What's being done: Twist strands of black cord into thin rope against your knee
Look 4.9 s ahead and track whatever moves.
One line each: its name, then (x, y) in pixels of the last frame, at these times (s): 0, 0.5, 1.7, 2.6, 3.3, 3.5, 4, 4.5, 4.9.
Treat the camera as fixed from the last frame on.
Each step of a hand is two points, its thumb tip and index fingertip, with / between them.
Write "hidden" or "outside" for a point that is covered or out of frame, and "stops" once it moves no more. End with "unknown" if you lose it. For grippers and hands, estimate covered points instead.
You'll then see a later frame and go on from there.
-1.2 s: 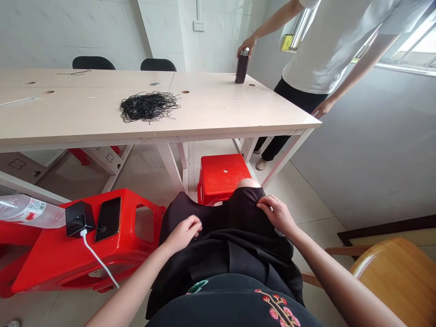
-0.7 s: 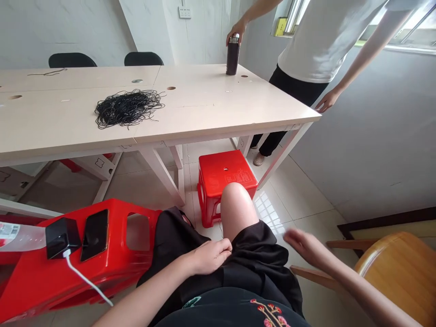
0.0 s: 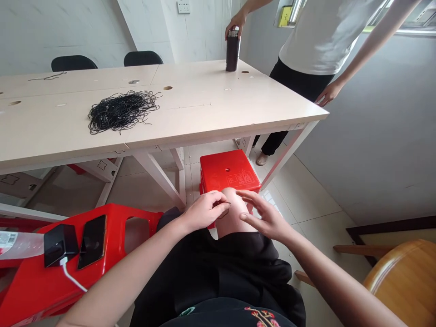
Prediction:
black cord strands: (222, 203) (270, 213) (242, 221) (239, 219) (241, 211) (240, 214) (243, 233) (235, 215) (241, 210)
left hand: (228, 204)/(227, 210) (243, 211)/(238, 216) (240, 222)/(238, 225) (235, 217)/(232, 223) (235, 217)/(234, 221) (233, 214)/(233, 219) (236, 238)/(234, 242) (232, 213)/(230, 217) (233, 215)/(230, 219)
right hand: (241, 216)/(237, 194) (295, 205)/(295, 212) (252, 226)/(245, 216) (245, 233)/(244, 218) (251, 203)/(251, 205) (243, 225)/(242, 221) (254, 240)/(254, 246) (234, 219)/(232, 205) (258, 205)/(253, 206)

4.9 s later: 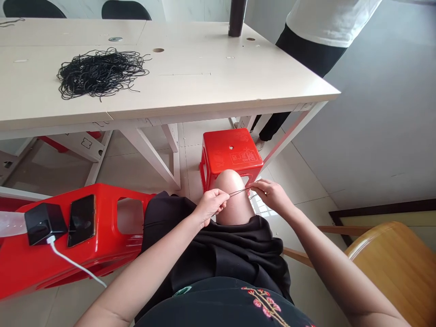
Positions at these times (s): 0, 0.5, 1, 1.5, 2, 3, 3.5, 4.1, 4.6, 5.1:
black cord strands: (237, 193) (233, 193) (238, 194) (230, 194) (228, 195) (229, 194) (230, 196) (229, 202) (228, 187) (224, 183)
left hand: (229, 196)/(225, 200) (231, 199)/(231, 198) (232, 196)/(230, 199) (227, 193)/(224, 196) (221, 189)/(224, 196) (222, 188)/(224, 195) (227, 194)/(224, 198) (228, 198)/(224, 203) (224, 186)/(220, 189) (220, 182)/(216, 185)
right hand: (254, 187)/(249, 189) (238, 192)/(238, 195) (246, 187)/(247, 188) (230, 180)/(232, 163) (230, 180)/(233, 163) unknown

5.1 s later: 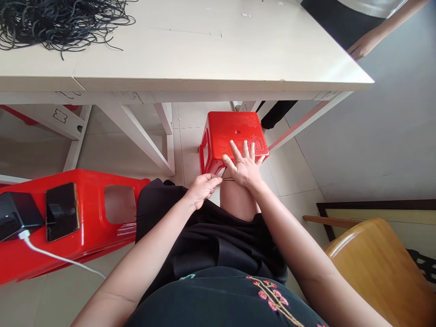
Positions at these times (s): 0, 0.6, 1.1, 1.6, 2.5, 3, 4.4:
black cord strands: (228, 179) (225, 178) (226, 177) (223, 181) (246, 218) (248, 222) (249, 217)
left hand: (225, 179)/(219, 181) (222, 178)/(217, 181) (222, 177)/(217, 180) (225, 182)/(222, 189) (243, 217)/(239, 221) (243, 220)/(239, 225) (239, 216)/(235, 221)
right hand: (223, 157)/(231, 142) (218, 155)/(229, 142) (218, 154)/(227, 147) (218, 182)/(224, 185) (245, 204)/(252, 215) (243, 208)/(252, 219) (257, 216)/(259, 206)

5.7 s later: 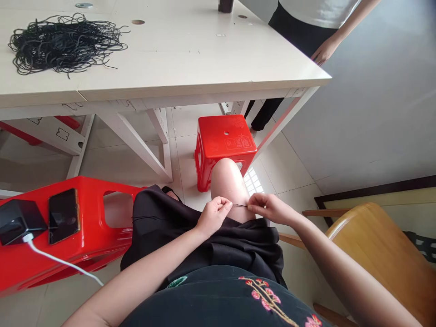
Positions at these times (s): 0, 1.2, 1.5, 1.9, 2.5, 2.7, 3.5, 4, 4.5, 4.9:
black cord strands: (240, 205) (240, 202) (244, 203) (242, 201) (241, 202) (241, 202) (229, 202) (227, 200) (232, 200) (236, 200)
left hand: (232, 203)/(230, 209) (236, 204)/(231, 209) (234, 207)/(229, 208) (230, 206)/(226, 208) (232, 204)/(226, 207) (233, 204)/(227, 207) (228, 202)/(223, 206) (228, 198)/(221, 203) (231, 199)/(227, 203) (236, 202)/(233, 205)
right hand: (250, 208)/(251, 212) (248, 202)/(242, 199) (260, 199)/(256, 198) (257, 194)/(256, 194) (264, 198)/(260, 182) (256, 191)/(261, 171) (221, 204)/(233, 176) (220, 200)/(229, 173) (233, 200)/(230, 199) (239, 201)/(237, 203)

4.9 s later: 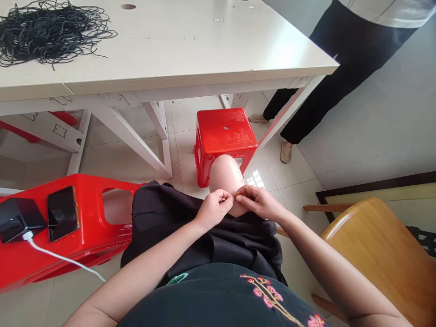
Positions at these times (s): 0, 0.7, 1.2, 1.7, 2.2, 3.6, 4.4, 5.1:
black cord strands: (234, 197) (241, 195) (229, 198) (227, 188) (224, 183) (215, 173) stops
left hand: (235, 199)/(232, 203) (237, 199)/(236, 202) (237, 198)/(232, 202) (228, 188)/(227, 191) (224, 181)/(222, 185) (215, 172)/(210, 174) (215, 172)/(210, 174) (216, 176)/(215, 176)
right hand: (238, 198)/(236, 200) (248, 201)/(243, 201) (225, 193)/(230, 168) (225, 171)/(230, 152) (221, 160)/(227, 143) (203, 150)/(213, 136) (204, 146)/(214, 137) (207, 146)/(216, 138)

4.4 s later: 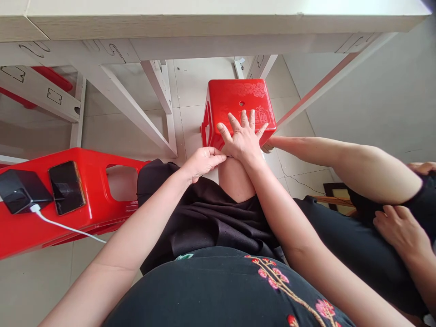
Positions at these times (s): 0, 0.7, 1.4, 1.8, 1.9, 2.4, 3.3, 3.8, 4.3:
left hand: (228, 158)/(222, 159) (229, 163)/(228, 162) (230, 164)/(227, 160) (229, 162)/(225, 159) (229, 162)/(225, 159) (229, 160)/(225, 161) (230, 163)/(223, 160) (230, 161)/(225, 160) (238, 163)/(235, 158)

